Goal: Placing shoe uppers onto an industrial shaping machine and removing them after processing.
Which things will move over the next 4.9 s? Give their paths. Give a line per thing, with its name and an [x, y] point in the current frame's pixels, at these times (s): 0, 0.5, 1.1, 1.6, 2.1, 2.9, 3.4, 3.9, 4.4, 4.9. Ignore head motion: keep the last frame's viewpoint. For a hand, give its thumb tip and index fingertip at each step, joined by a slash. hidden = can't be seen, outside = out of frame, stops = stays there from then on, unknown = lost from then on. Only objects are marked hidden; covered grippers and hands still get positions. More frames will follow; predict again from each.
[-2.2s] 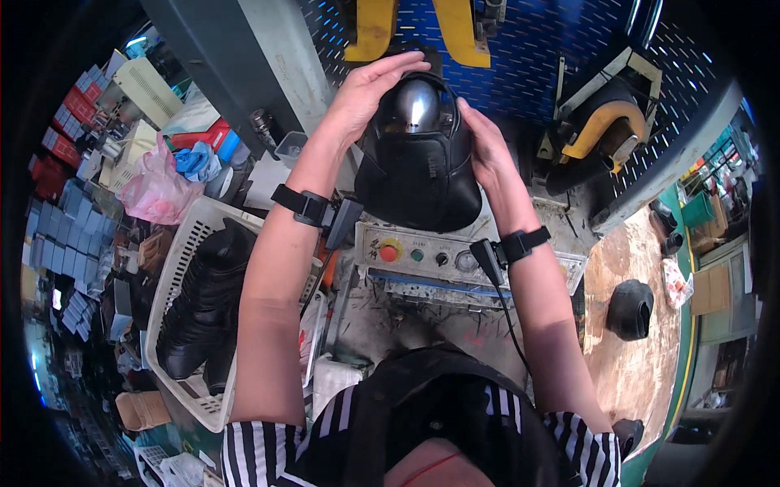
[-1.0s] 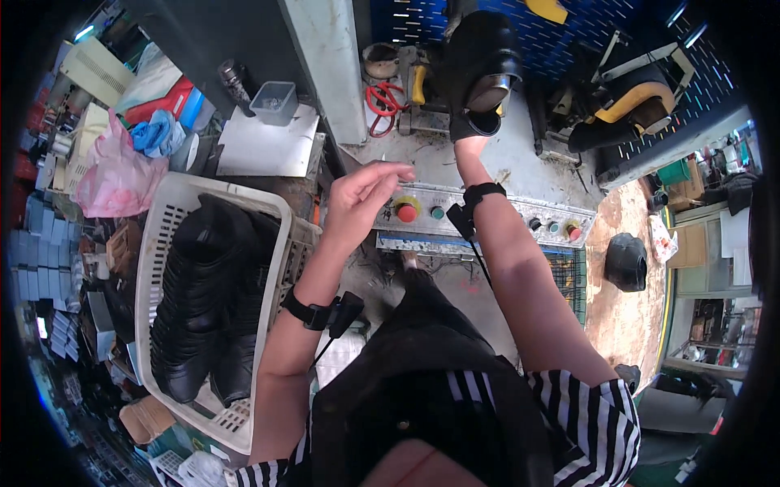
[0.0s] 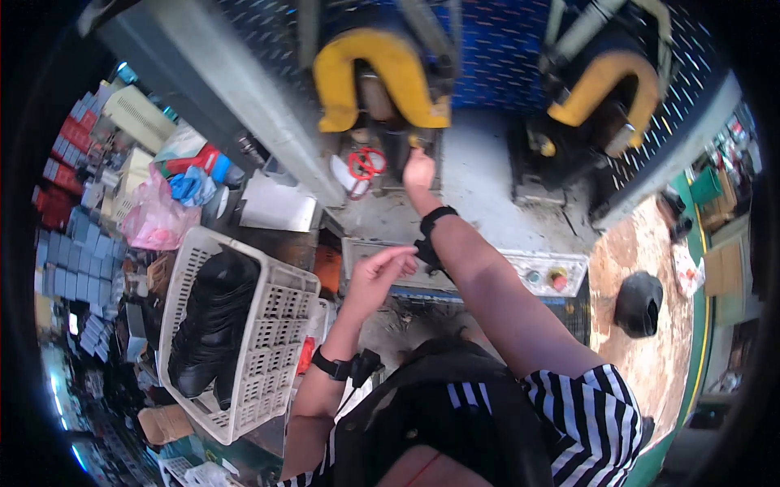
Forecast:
black leather shoe upper: [388, 128] [386, 146] stops
black leather shoe upper: [585, 149] [561, 143] [545, 301] [627, 320] [640, 295] stops
black leather shoe upper: [227, 274] [227, 274] [227, 274] hidden hidden [222, 287] [217, 277] [227, 315] [550, 321] [567, 202]
left hand: [404, 261]/[415, 252] [569, 129]/[558, 105] [542, 374]/[563, 369] [584, 393]/[597, 383] [637, 305]/[650, 298] [200, 295]/[200, 283] [199, 264]/[199, 260] [231, 299]/[232, 291] [512, 292]/[521, 274] [583, 112]/[586, 98]
right hand: [416, 147]/[408, 162] [503, 258]/[494, 256] [581, 327]/[567, 313] [635, 357]/[636, 345] [648, 332]/[656, 323] [589, 289]/[599, 273] [430, 275]/[425, 263] [312, 321]/[300, 277] [579, 312]/[574, 295] [619, 152]/[605, 149]

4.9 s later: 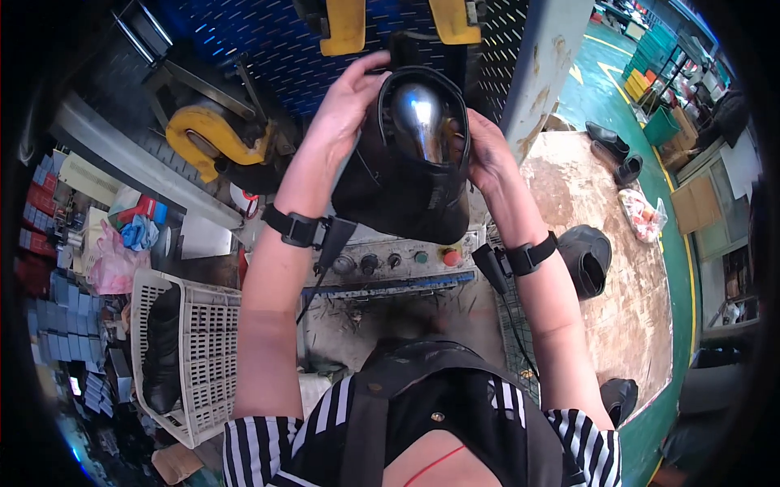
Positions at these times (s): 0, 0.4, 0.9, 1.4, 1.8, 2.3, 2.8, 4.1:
black leather shoe upper: [250, 174] [250, 174] [250, 174] [250, 174] [250, 174] [295, 205] [457, 258] [574, 264]
black leather shoe upper: [405, 177] [420, 196] [430, 135] [471, 121] [450, 87] [406, 142] stops
left hand: [390, 79]/[396, 63] [399, 84]/[426, 67] [390, 119]/[423, 95] [309, 233]/[315, 220] [237, 194]/[231, 179] [259, 274]/[254, 271] [394, 376]/[407, 364] [288, 340]/[287, 325]
right hand: [462, 105]/[446, 107] [487, 223]/[464, 210] [463, 168]/[463, 165] [465, 156]/[476, 149] [461, 133]/[458, 139] [417, 191]/[393, 204] [478, 299]/[466, 274] [581, 253]/[600, 246]

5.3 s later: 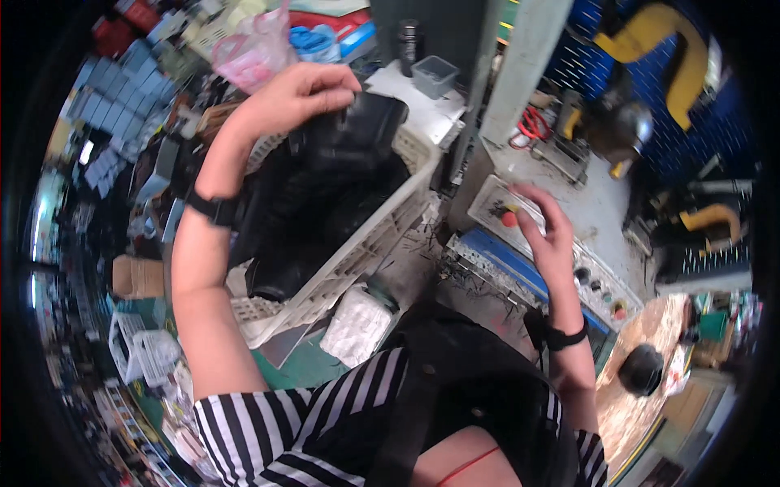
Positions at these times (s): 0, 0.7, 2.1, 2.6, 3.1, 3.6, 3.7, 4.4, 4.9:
black leather shoe upper: [682, 237] [682, 237] [682, 237] [682, 237] [682, 237] [682, 237] [682, 237] [633, 367] [645, 412]
black leather shoe upper: [351, 131] [616, 173] [606, 139] [601, 124] [601, 108] [597, 136] stops
left hand: [348, 106]/[352, 101] [613, 99]/[609, 105] [588, 123]/[612, 117] [530, 183]/[543, 181] [520, 192]/[532, 187] [638, 233]/[645, 226] [671, 227]/[674, 215] [635, 354]/[650, 360] [587, 430]/[603, 429]
right hand: [517, 216]/[517, 189] [654, 159]/[643, 150] [580, 181]/[572, 185] [583, 164]/[585, 165] [587, 145]/[573, 152] [586, 205]/[575, 198] [592, 245]/[581, 238] [653, 346]/[637, 333] [620, 426]/[627, 417]

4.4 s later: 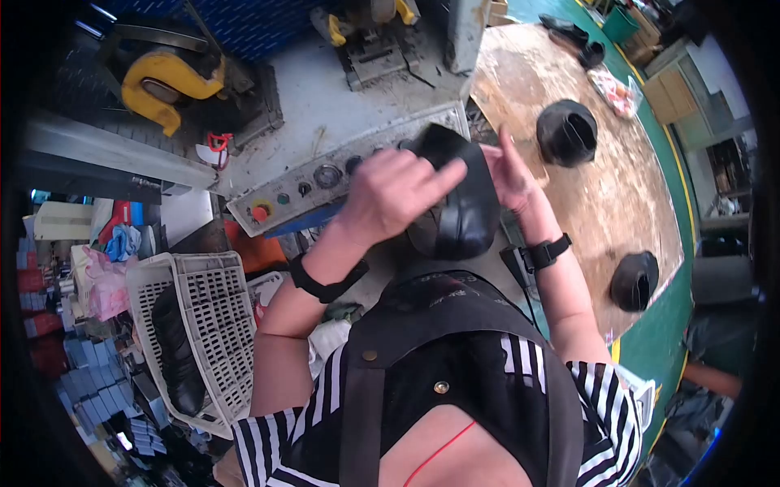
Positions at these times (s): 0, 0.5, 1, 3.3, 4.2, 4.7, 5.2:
black leather shoe upper: [453, 195] [577, 192] [576, 123] [567, 131] stops
black leather shoe upper: [168, 310] hidden hidden [247, 276] [389, 49] [379, 52] [399, 21]
left hand: [425, 186]/[454, 167] [515, 286]/[535, 269] [556, 131]/[570, 122] [228, 272]/[238, 254] outside outside [305, 72]/[312, 52]
right hand: [490, 131]/[454, 145] [581, 229]/[576, 213] [620, 186]/[609, 169] [248, 253]/[247, 238] outside [445, 83]/[426, 83] [409, 61]/[422, 52]

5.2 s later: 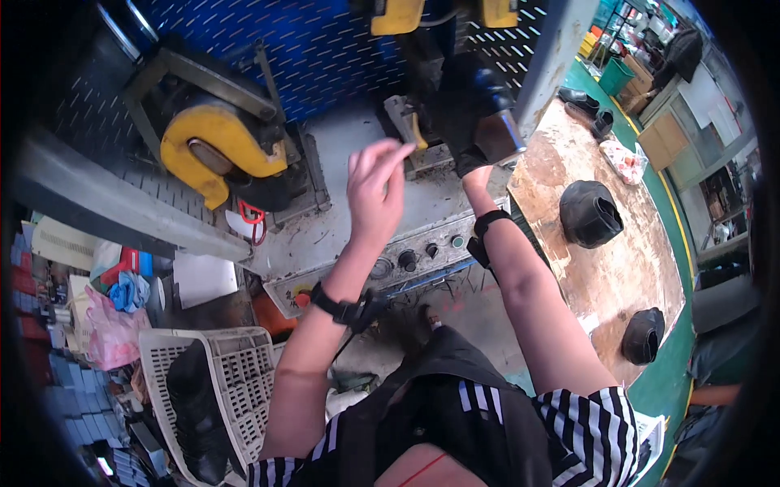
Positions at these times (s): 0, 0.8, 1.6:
black leather shoe upper: [258, 189] [254, 172] [501, 260]
black leather shoe upper: [473, 110] [468, 74] hidden
left hand: [399, 164]/[412, 145] [204, 161]/[193, 155] [481, 370]/[497, 352]
right hand: [466, 145]/[477, 137] [468, 111]/[462, 118] [533, 278]/[515, 267]

